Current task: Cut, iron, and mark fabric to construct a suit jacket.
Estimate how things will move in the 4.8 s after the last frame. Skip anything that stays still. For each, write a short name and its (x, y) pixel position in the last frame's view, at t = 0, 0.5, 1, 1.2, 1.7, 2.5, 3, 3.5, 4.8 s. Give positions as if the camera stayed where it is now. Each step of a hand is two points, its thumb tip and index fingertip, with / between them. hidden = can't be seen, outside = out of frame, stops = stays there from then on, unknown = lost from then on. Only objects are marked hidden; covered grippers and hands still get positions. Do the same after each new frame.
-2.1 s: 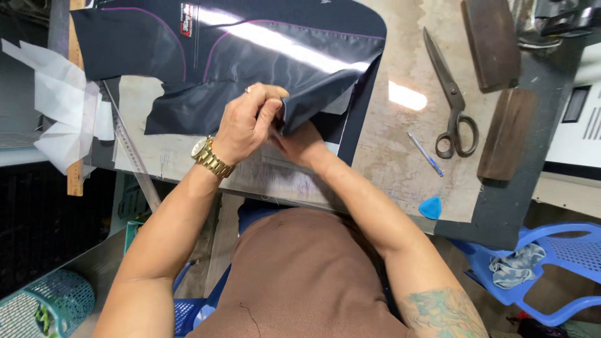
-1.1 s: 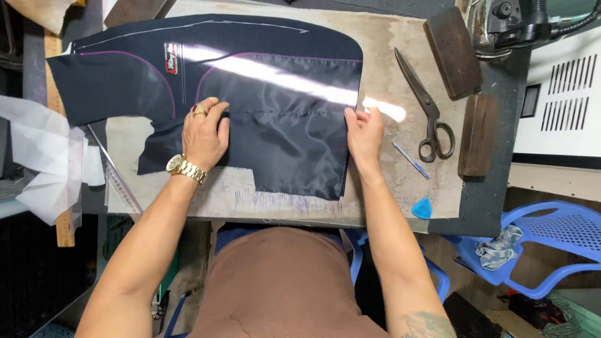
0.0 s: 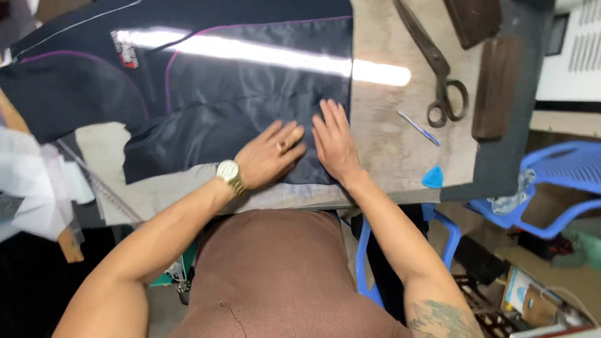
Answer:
navy jacket front panel with lining: (207, 84) (211, 89) (211, 88) (207, 92) (211, 97) (208, 83) (208, 94) (206, 92) (203, 90)
left hand: (295, 161)/(307, 145) (229, 150)/(232, 141) (215, 162)/(217, 155) (212, 165)/(214, 161) (170, 154)/(168, 145) (244, 123)/(233, 97) (172, 153)/(167, 138) (221, 144)/(223, 132) (260, 101)/(261, 80)
right hand: (312, 127)/(313, 114) (290, 175)/(289, 167) (245, 180)/(241, 174) (245, 157)/(243, 150) (232, 160)/(227, 152) (315, 109)/(321, 95) (238, 146)/(237, 139) (305, 120)/(303, 113) (329, 183)/(332, 176)

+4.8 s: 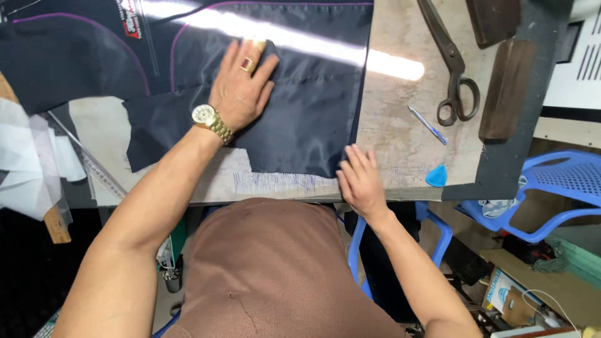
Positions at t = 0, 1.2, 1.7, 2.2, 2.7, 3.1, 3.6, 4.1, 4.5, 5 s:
navy jacket front panel with lining: (211, 66) (208, 64) (206, 66) (219, 66) (219, 66) (219, 66) (219, 66) (238, 74) stops
left hand: (273, 81)/(276, 58) (264, 60)/(254, 23) (248, 114)/(250, 94) (102, 169)/(99, 163) outside (137, 235)/(151, 236) (271, 199)/(271, 201) (269, 155)/(272, 155) stops
right hand: (338, 172)/(340, 166) (288, 61)/(301, 40) (269, 137)/(270, 121) (252, 176)/(246, 174) (243, 182)/(239, 180) (166, 251)/(170, 214) (278, 200)/(283, 201) (272, 131)/(263, 121) (274, 134)/(266, 125) (274, 133)/(267, 125)

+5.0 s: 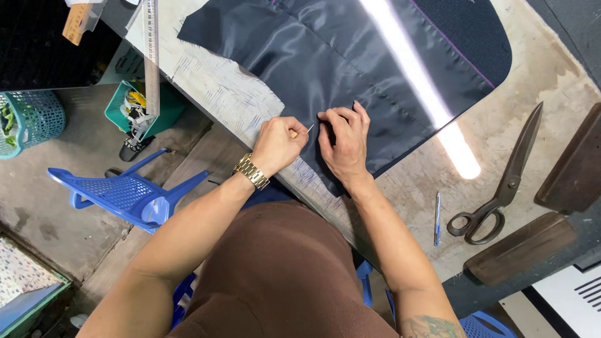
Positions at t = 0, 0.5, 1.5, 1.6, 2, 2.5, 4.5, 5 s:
navy jacket front panel with lining: (338, 52) (335, 53) (331, 50) (330, 48) (339, 40) (319, 19) (308, 312) (296, 187)
left hand: (302, 135)/(306, 138) (304, 132)/(309, 134) (303, 130)/(302, 136) (302, 132)/(299, 137) (280, 98)/(287, 84) outside (245, 99)/(320, 97) outside
right hand: (322, 123)/(323, 111) (323, 123)/(322, 111) (321, 122)/(321, 106) (320, 122)/(325, 106) (304, 139)/(305, 133) (434, 134)/(435, 143) unknown

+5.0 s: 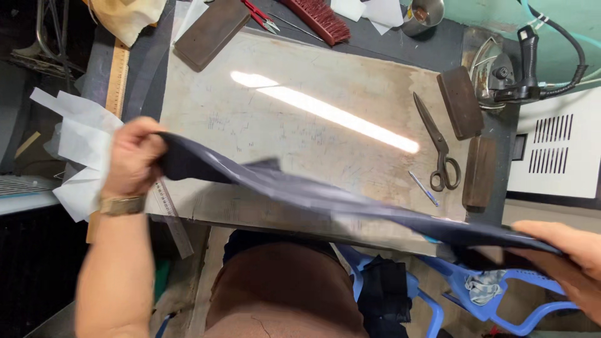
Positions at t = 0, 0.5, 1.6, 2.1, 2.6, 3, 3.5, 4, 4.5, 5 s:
navy jacket front panel with lining: (338, 202) (299, 185) (292, 145) (293, 142) (292, 141) (292, 137) (290, 129) (292, 123) (291, 124) (293, 130)
dark wooden tailor's block: (211, 34) (211, 34) (218, 15) (205, 20) (205, 20) (205, 20) (205, 20) (205, 20) hidden hidden
blue ballpoint pen: (424, 189) (424, 189) (424, 189) (424, 189) (413, 172) (420, 176) stops
left hand: (161, 138)/(163, 139) (160, 105)/(160, 101) (208, 53)/(205, 29) (204, 75)/(199, 74) (184, 118)/(176, 118) (186, 87)/(181, 88) (187, 68)/(182, 72) (187, 118)/(173, 128) (189, 124)/(177, 136) (179, 177)/(171, 177)
right hand: (524, 251)/(510, 232) (413, 167)/(412, 175) (436, 124)/(443, 122) (400, 130)/(409, 124) (402, 182)/(410, 169) (407, 127)/(411, 121) (403, 114)/(410, 105) (408, 120)/(413, 113) (411, 121)/(420, 115) (404, 145)/(405, 142)

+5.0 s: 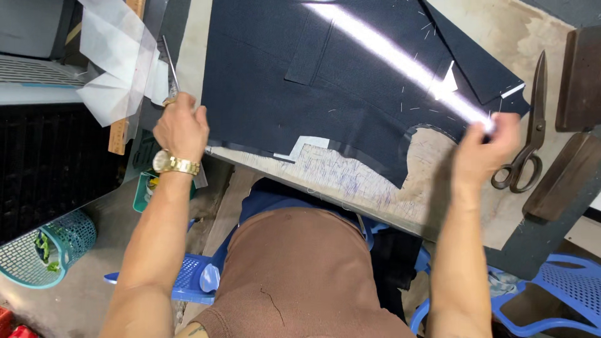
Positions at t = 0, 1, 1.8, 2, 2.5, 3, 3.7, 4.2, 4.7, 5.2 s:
navy jacket front panel with lining: (343, 75) (349, 81) (359, 85) (361, 83) (371, 92) (367, 92) (352, 91) (351, 91) (353, 92) (354, 99)
left hand: (203, 107)/(194, 105) (316, 126)/(320, 113) (349, 139)/(355, 128) (346, 126)/(351, 117) (345, 113)/(352, 107) (341, 151)/(342, 137) (323, 121)/(326, 110) (338, 131)/(343, 127) (326, 202)/(321, 199) (331, 140)/(342, 136)
right hand: (483, 127)/(486, 124) (367, 146)/(365, 136) (339, 172)/(343, 156) (355, 176)/(361, 162) (386, 164)/(382, 159) (391, 151)/(388, 138) (380, 156)/(377, 145) (365, 155)/(360, 145) (385, 156)/(381, 148) (372, 166)/(369, 155)

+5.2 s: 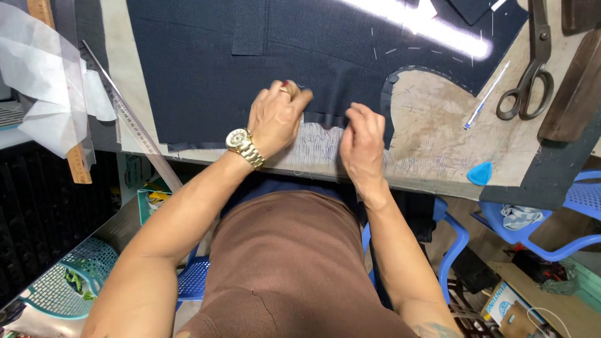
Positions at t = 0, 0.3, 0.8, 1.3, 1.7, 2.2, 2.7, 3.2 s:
navy jacket front panel with lining: (300, 47) (293, 48) (288, 50) (317, 39) (356, 47) stops
large tailor's shears: (539, 47) (539, 47) (539, 47) (539, 47) (543, 51) (524, 104) (376, 224) (372, 195)
left hand: (299, 106)/(310, 98) (221, 78)/(231, 66) (249, 139)/(255, 127) (327, 97)/(337, 90) (371, 105)/(375, 105) (381, 128)/(387, 129) (364, 145)/(378, 136) (360, 142)/(375, 127)
right hand: (353, 124)/(347, 113) (349, 136)/(344, 126) (271, 140)/(263, 129) (351, 146)/(352, 140) (519, 108)/(522, 98) (502, 134)/(513, 116) (356, 259)/(356, 264) (349, 222)/(348, 230)

